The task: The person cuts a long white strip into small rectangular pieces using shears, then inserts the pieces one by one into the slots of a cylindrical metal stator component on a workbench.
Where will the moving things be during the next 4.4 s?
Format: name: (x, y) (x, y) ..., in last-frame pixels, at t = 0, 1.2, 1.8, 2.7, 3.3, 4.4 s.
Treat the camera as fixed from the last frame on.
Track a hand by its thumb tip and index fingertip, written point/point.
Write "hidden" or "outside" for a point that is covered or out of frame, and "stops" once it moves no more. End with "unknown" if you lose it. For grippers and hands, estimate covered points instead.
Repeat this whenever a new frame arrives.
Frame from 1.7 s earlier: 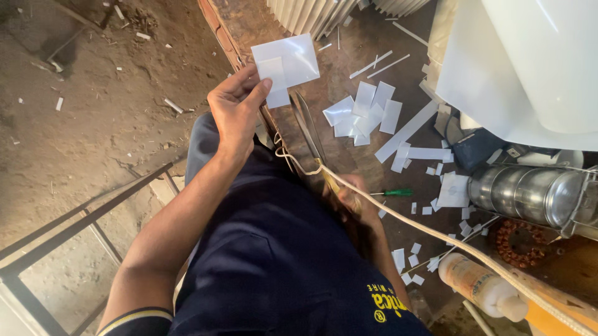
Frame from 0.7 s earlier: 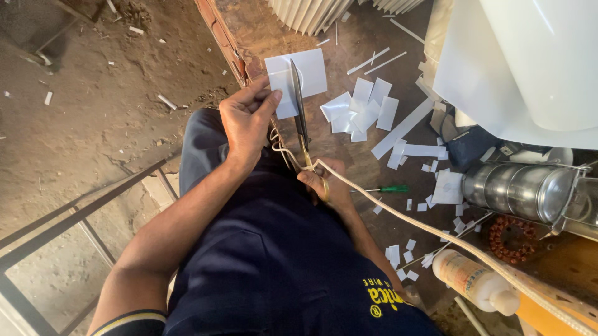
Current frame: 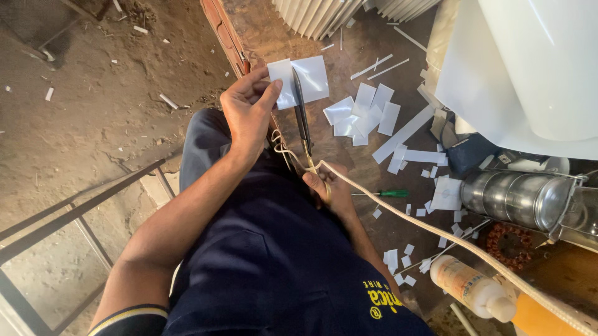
large shears with brass handles: (306, 138) (305, 141) (336, 134) (304, 148) (307, 149) (320, 154)
small white rectangular template piece: (282, 84) (288, 95) (322, 103) (270, 106) (277, 121) (289, 85)
white plastic insulation sheet: (309, 79) (323, 77) (323, 77) (323, 77) (323, 77) (301, 47)
left hand: (278, 83)/(273, 68) (283, 94)/(278, 80) (321, 105)/(318, 91) (266, 102)/(260, 94) (274, 117)/(273, 115) (281, 82)/(275, 76)
right hand: (305, 175)/(307, 180) (296, 172)/(306, 180) (323, 167)/(324, 174) (306, 171)/(309, 179) (308, 174)/(313, 184) (339, 192)/(318, 186)

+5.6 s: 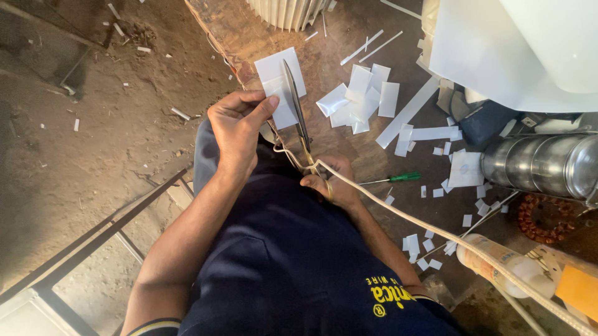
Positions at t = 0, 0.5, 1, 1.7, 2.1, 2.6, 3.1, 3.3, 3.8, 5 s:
large shears with brass handles: (303, 135) (303, 139) (303, 138) (307, 137) (303, 138) (374, 139) (445, 136) (443, 141) stops
finned cylindrical metal stator: (288, 12) (288, 12) (288, 12) (288, 12) (288, 12) (288, 12) (288, 12) (288, 12) (288, 12) outside
small white rectangular template piece: (281, 103) (276, 89) (274, 81) (285, 92) (281, 95) (338, 91) hidden hidden hidden hidden
white plastic insulation sheet: (281, 69) (289, 72) (291, 75) (305, 88) (299, 89) (295, 69) (295, 69) (295, 69) (295, 69) hidden
pile of cut white pieces: (359, 98) (359, 98) (359, 98) (359, 98) (359, 98) (359, 98) (359, 98) (359, 98) (376, 84) (396, 93)
left hand: (272, 100)/(266, 96) (268, 86)/(262, 74) (268, 80)/(256, 68) (279, 93)/(272, 82) (275, 95)/(268, 83) (331, 91)/(326, 77) (296, 85)/(294, 58) (299, 100)/(306, 59) (312, 89)/(321, 50) outside
right hand: (302, 183)/(308, 176) (302, 182)/(312, 181) (306, 180)/(311, 182) (297, 177)/(309, 173) (294, 175)/(304, 173) (355, 172)/(366, 175) (417, 172)/(429, 165) (372, 116)/(376, 103) (341, 125)/(331, 109) (331, 45)/(350, 17)

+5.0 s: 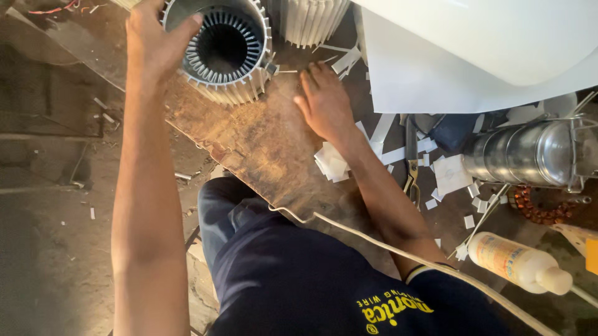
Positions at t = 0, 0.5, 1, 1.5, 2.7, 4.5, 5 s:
finned cylindrical metal stator: (222, 47) (241, 84) (249, 123) (248, 114) (264, 109) hidden hidden
white slot liner piece: hidden hidden hidden hidden hidden (384, 114) (370, 127)
left hand: (189, 17)/outside (207, 73)/(196, 47) (235, 132)/(245, 109) (257, 122)/(264, 66) (268, 104)/(259, 71) unknown
right hand: (289, 104)/(295, 74) (304, 103)/(314, 64) (297, 143)/(296, 124) (297, 133)/(288, 126) (340, 151)/(339, 139) (368, 136)/(377, 123) (372, 132)/(381, 121)

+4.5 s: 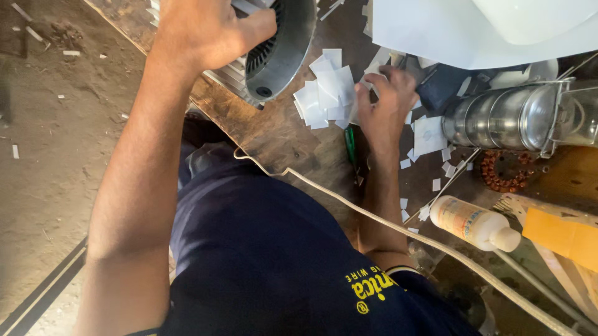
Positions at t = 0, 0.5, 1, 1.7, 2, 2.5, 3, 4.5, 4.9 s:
finned cylindrical metal stator: hidden hidden (248, 45) (241, 49) (238, 49) (247, 49) (242, 51) hidden (238, 57)
white slot liner piece: (376, 67) (361, 78) (283, 82) (263, 83) (264, 79) (279, 73) hidden hidden hidden
right hand: (355, 90)/(367, 76) (362, 84)/(373, 72) (272, 99)/(277, 75) (266, 92)/(271, 87) (266, 88)/(273, 84) (282, 82)/(295, 80) (269, 85)/(271, 81) (259, 91)/(262, 83) (253, 87)/(254, 79)

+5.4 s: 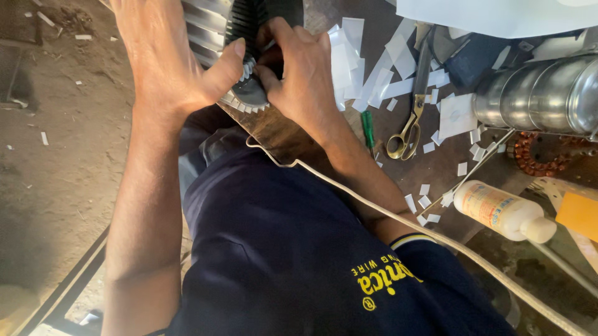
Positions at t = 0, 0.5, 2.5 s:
left hand: (231, 56)/outside (251, 59)/outside (235, 55)/outside
right hand: (260, 71)/(264, 44) (261, 69)/(262, 49) (288, 72)/(270, 46)

